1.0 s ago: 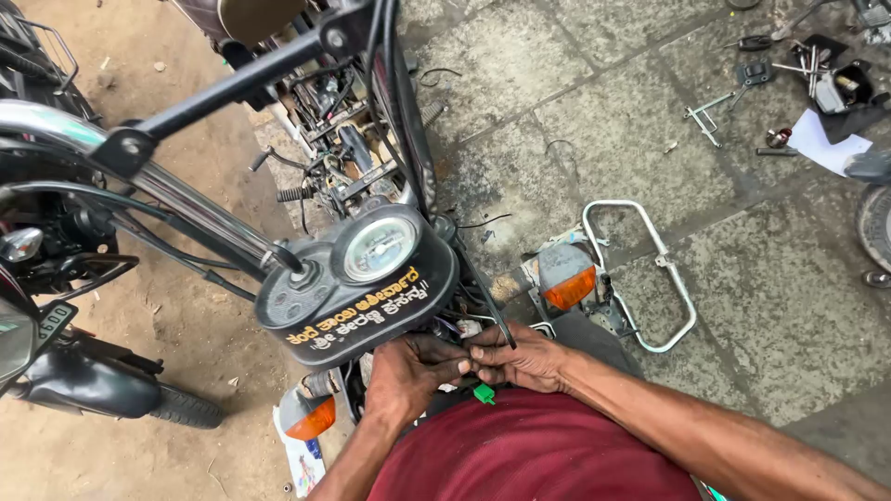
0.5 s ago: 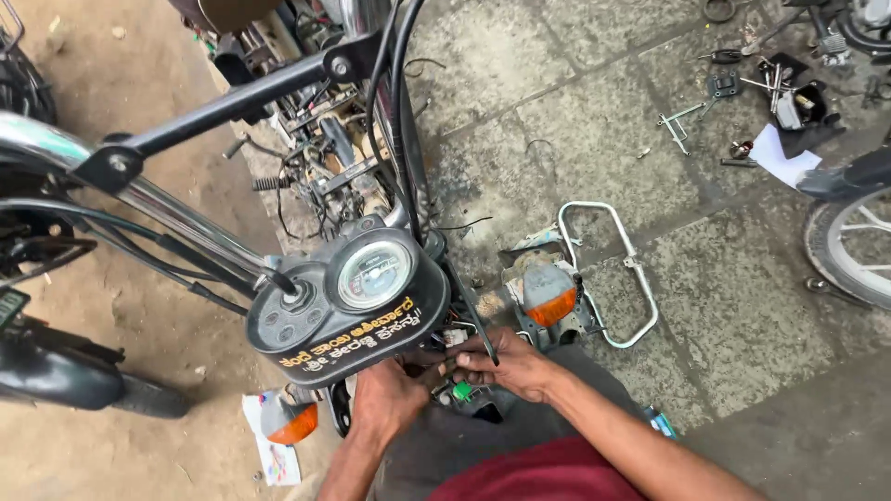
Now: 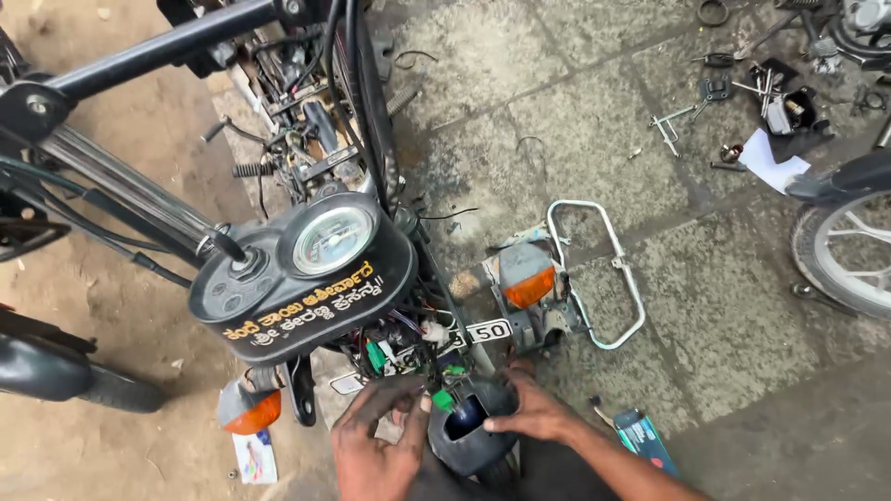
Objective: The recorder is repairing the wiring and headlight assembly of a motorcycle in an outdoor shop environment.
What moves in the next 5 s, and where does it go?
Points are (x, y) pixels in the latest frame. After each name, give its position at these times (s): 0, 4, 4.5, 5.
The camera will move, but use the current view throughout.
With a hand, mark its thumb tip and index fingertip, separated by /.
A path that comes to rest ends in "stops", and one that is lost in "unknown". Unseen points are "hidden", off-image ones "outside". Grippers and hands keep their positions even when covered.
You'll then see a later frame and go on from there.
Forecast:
black headlight housing: (471, 426) hidden hidden (632, 489)
left hand: (423, 400)/(417, 379) (410, 378)/(432, 374) (412, 375)/(411, 371) (384, 411)/(386, 379)

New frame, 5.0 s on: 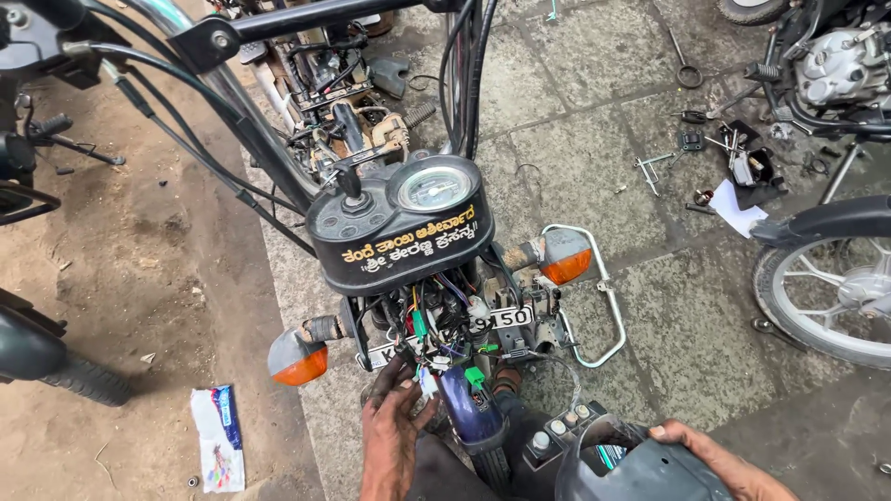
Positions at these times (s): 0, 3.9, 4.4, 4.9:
wire bundle with colored connectors: (434, 338) (419, 312) (428, 321) (431, 332)
right hand: outside/(772, 464) (488, 311)/(472, 288) (474, 330)/(468, 291) (485, 309)/(477, 310)

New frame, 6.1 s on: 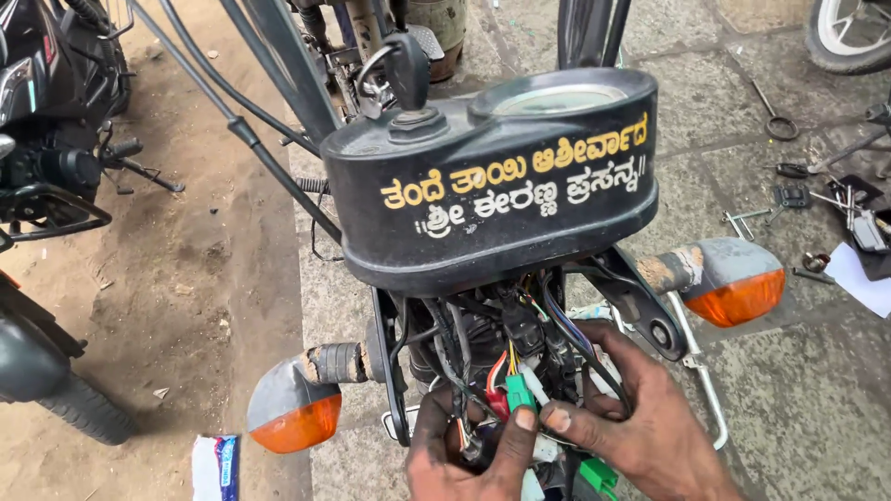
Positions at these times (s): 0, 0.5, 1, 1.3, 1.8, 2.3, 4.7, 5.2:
wire bundle with colored connectors: (515, 387) (528, 385) (512, 378) (502, 374) (515, 393) (512, 398) (425, 375) (450, 385)
left hand: (519, 407)/(475, 397) (503, 429)/(461, 384) (476, 396)/(472, 375) (447, 401)/(430, 361) (486, 436)/(459, 384) (454, 477)/(456, 431) (470, 401)/(442, 389) unknown
right hand: (551, 412)/(564, 336) (561, 386)/(570, 333) (590, 360)/(581, 354) (581, 350)/(563, 342) (592, 373)/(573, 362) (610, 353)/(584, 372) (621, 436)/(595, 395) outside/(559, 476)

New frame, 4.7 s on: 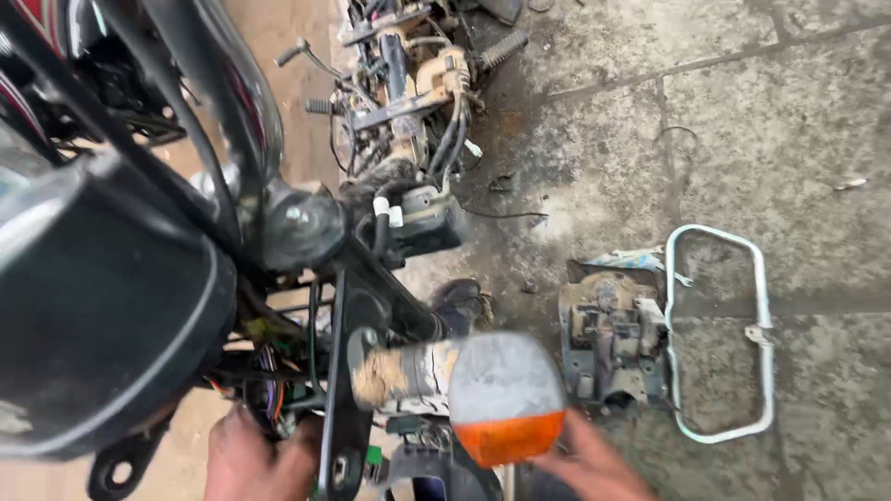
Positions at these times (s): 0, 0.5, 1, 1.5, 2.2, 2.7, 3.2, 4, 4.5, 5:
black headlight housing: (439, 479) (437, 481) outside outside outside outside outside outside outside outside
wire bundle with colored connectors: (271, 390) (274, 412) (278, 439) (260, 441) (293, 418) (244, 448) (239, 447) (261, 445) (298, 416) (292, 416)
right hand: (530, 457)/(535, 397) outside/(488, 459) outside outside outside outside outside outside outside outside

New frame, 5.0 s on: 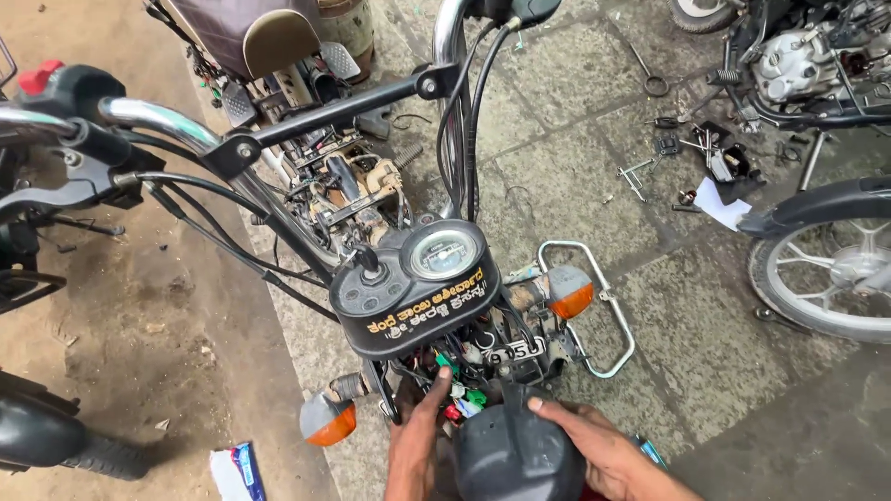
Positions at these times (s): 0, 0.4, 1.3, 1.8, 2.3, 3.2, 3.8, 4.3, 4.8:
black headlight housing: (515, 449) (523, 450) (516, 452) (525, 459) (499, 440) (505, 443) (501, 428) (498, 429) (491, 419)
left hand: (452, 380)/(422, 369) (476, 396)/(451, 392) (451, 380)/(437, 378) (461, 396)/(451, 406) (436, 410)/(415, 393) (458, 376)/(441, 375) (446, 381)/(429, 376) (444, 375)/(439, 369) (431, 390)/(421, 387)
right hand: (538, 407)/(526, 417) (539, 402)/(530, 414) (539, 402)/(526, 413) (558, 410)/(545, 428) (532, 389)/(536, 430) (536, 388)/(552, 429) (511, 382)/(500, 357) (495, 370)/(483, 371) (503, 378)/(484, 370)

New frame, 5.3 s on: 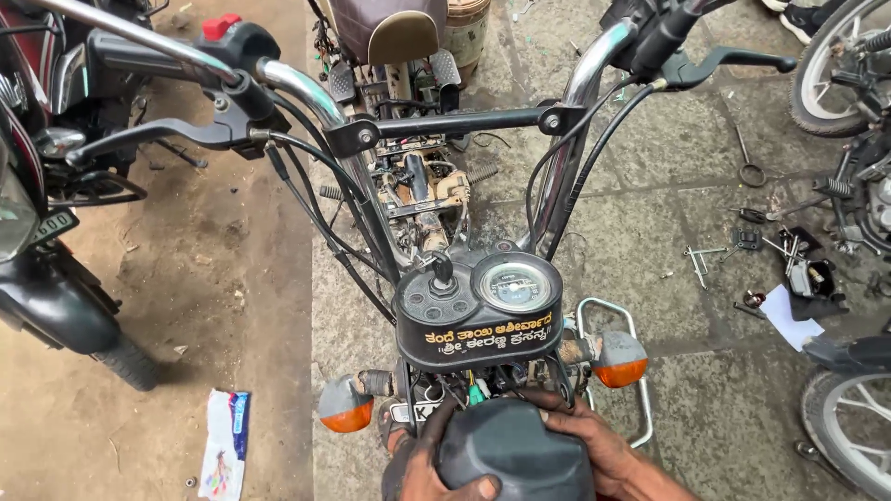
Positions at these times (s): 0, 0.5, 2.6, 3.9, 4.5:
black headlight housing: (512, 452) (552, 473) outside (528, 479) (514, 474)
wire bundle with colored connectors: (476, 385) (521, 405) (477, 443) (478, 423) (470, 413)
left hand: (491, 482)/(454, 401) (510, 460)/(492, 417) outside/(442, 472) (494, 444)/(465, 420) (473, 413)/(464, 409)
right hand: (542, 422)/(519, 398) (572, 416)/(559, 419) (537, 438)/(520, 402) (527, 438)/(520, 396) (521, 401)/(523, 391)

